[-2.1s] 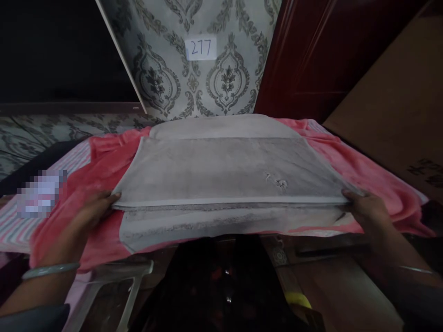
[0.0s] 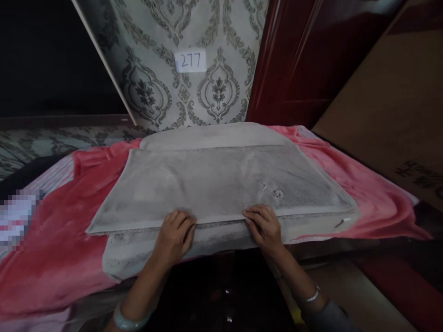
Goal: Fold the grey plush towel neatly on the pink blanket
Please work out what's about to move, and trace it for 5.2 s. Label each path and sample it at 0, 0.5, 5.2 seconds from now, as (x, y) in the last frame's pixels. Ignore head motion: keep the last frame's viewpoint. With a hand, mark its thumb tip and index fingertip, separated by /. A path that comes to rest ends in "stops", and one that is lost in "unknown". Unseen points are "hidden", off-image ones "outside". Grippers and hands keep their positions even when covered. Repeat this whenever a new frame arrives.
grey plush towel: (216, 184) (208, 180) (219, 177)
left hand: (191, 225)/(196, 224) (218, 209)/(218, 192) (135, 157)/(134, 158)
right hand: (249, 219)/(242, 216) (227, 205)/(226, 187) unknown

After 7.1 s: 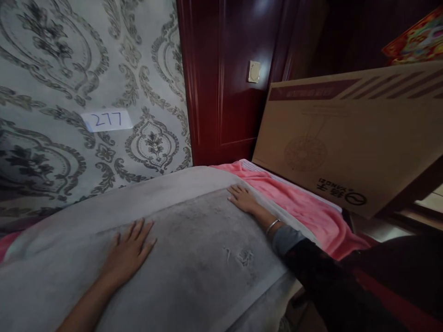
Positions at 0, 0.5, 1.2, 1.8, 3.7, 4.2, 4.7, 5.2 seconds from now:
grey plush towel: (163, 263) (168, 267) (174, 265) (173, 268) (173, 268) (173, 268) (176, 284) (169, 295)
left hand: (151, 242)/(151, 224) (152, 242)/(150, 224) (152, 244)/(144, 226) (152, 243)/(144, 225) outside outside outside outside
right hand: (229, 198)/(228, 189) (240, 184)/(240, 182) (242, 183)/(245, 185) (215, 201)/(211, 192) (262, 221)/(259, 210) (269, 244)/(262, 228) outside outside

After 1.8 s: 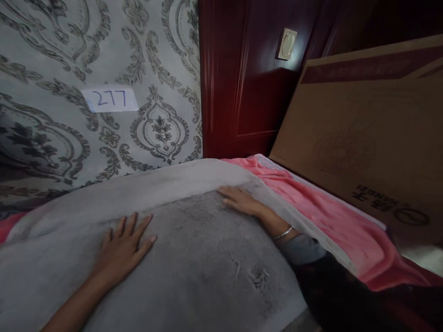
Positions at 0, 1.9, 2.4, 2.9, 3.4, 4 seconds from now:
grey plush towel: (176, 266) (176, 266) (176, 266) (173, 296) (163, 312) (154, 321)
left hand: (152, 239)/(146, 218) outside outside outside outside outside
right hand: (224, 200)/(220, 188) (279, 230)/(275, 215) (287, 260)/(278, 237) outside outside outside

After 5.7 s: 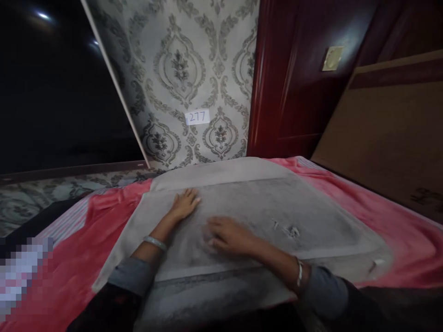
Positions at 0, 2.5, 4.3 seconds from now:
grey plush towel: (232, 219) (245, 227) (255, 218)
left hand: (198, 200)/(196, 192) (183, 199)/(187, 194) (207, 211)/(200, 200)
right hand: (209, 245)/(201, 230) (273, 207)/(269, 201) (255, 209)/(255, 198)

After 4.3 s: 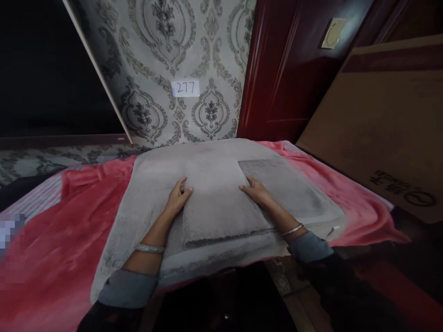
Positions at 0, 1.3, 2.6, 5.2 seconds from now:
grey plush towel: (239, 196) (243, 196) (243, 196) (234, 185)
left hand: (193, 188)/(186, 178) (186, 191)/(184, 180) (236, 172)/(234, 165) (194, 172)/(185, 175)
right hand: (239, 187)/(240, 177) (198, 220)/(195, 201) (218, 222)/(213, 201) (331, 210)/(331, 200)

